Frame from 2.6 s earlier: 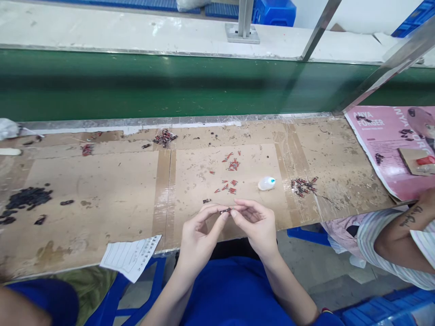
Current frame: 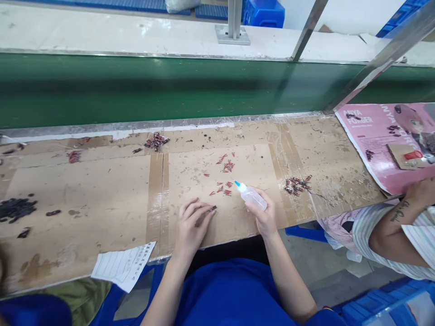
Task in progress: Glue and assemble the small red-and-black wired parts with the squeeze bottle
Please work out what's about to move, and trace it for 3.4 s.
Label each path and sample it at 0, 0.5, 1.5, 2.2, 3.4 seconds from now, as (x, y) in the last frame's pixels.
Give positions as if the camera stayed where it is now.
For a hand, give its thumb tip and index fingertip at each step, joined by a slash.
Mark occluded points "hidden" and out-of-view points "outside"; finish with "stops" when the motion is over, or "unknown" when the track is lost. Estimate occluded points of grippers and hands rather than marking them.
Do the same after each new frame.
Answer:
small squeeze bottle with teal tip: (252, 197) (241, 199) (237, 202) (238, 202) (265, 183)
right hand: (244, 201)/(245, 190) (237, 198)/(237, 199) (233, 200)/(234, 205) (234, 200)/(235, 204) (231, 191)/(231, 192)

